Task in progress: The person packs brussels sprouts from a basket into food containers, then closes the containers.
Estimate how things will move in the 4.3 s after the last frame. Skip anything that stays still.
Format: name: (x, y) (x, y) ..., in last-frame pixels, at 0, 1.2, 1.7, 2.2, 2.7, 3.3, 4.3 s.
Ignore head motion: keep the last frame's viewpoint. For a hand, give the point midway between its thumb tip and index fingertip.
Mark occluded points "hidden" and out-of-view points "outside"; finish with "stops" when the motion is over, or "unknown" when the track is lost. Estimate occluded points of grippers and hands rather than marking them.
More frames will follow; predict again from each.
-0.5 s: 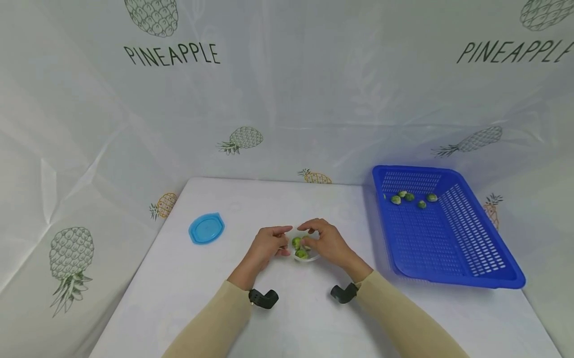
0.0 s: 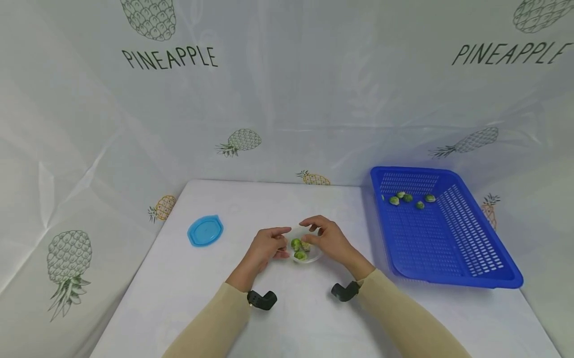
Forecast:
right hand: (302, 233) (361, 196) (394, 182) (398, 191) (398, 202) (400, 209) (401, 204)

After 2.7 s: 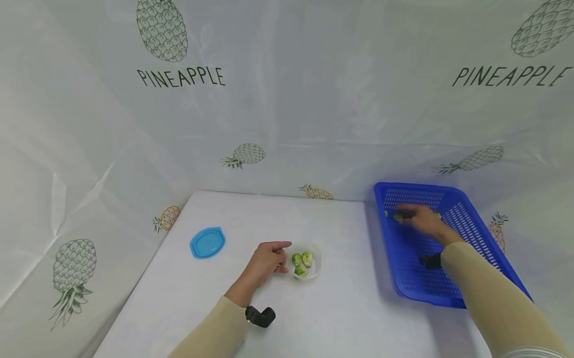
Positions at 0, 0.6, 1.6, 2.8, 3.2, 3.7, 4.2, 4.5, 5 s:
green brussels sprout: (398, 218) (395, 224) (402, 218) (401, 209) (397, 209) (388, 212) (376, 215) (368, 216) (345, 228)
right hand: (402, 217) (404, 224) (404, 219) (405, 211) (401, 211) (393, 214) (381, 216) (372, 217) (350, 231)

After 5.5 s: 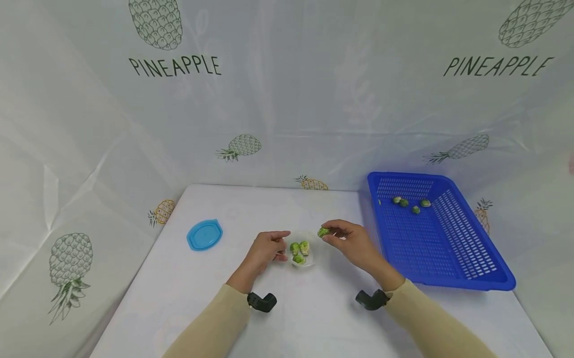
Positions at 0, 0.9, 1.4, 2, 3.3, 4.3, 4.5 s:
green brussels sprout: (323, 233) (312, 244) (308, 259) stops
right hand: (325, 235) (313, 248) (312, 249) (312, 248) (353, 214) (392, 191) (391, 193)

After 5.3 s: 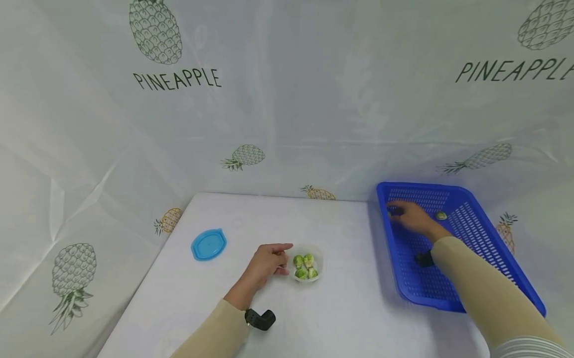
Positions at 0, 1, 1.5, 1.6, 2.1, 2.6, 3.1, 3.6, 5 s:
green brussels sprout: (390, 214) (396, 224) (399, 219) (400, 218) (405, 215) (402, 213) (393, 213) (380, 217) (319, 253)
right hand: (393, 214) (398, 226) (402, 222) (403, 221) (409, 214) (408, 212) (400, 214) (387, 219) (319, 257)

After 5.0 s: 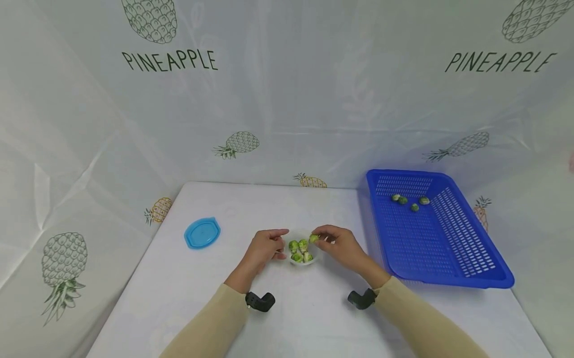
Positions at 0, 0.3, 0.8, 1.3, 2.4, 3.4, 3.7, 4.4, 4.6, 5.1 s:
small green brussels sprout: (414, 208) (414, 208) (414, 208) (414, 208) (414, 208) (414, 208) (414, 208) (414, 209) (413, 209) (401, 213)
right hand: (315, 242) (313, 244) (314, 244) (313, 243) (352, 207) (407, 188) (411, 190) (416, 205) stops

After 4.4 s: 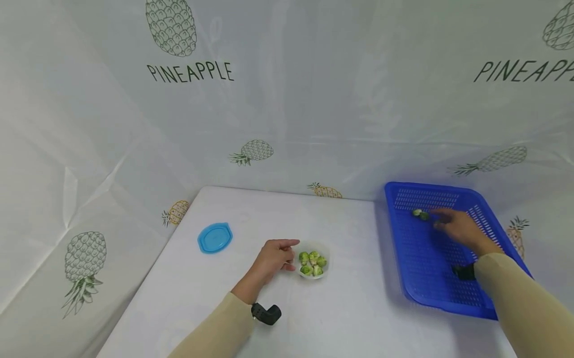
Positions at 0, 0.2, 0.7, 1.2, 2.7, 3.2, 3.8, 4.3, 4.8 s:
small green brussels sprout: (437, 226) (436, 226) (422, 229) (420, 230) (421, 221) (422, 219) (423, 217) (413, 216) (397, 218)
right hand: (439, 221) (440, 223) (438, 224) (424, 231) (429, 223) (428, 218) (430, 217) (422, 218) (405, 220)

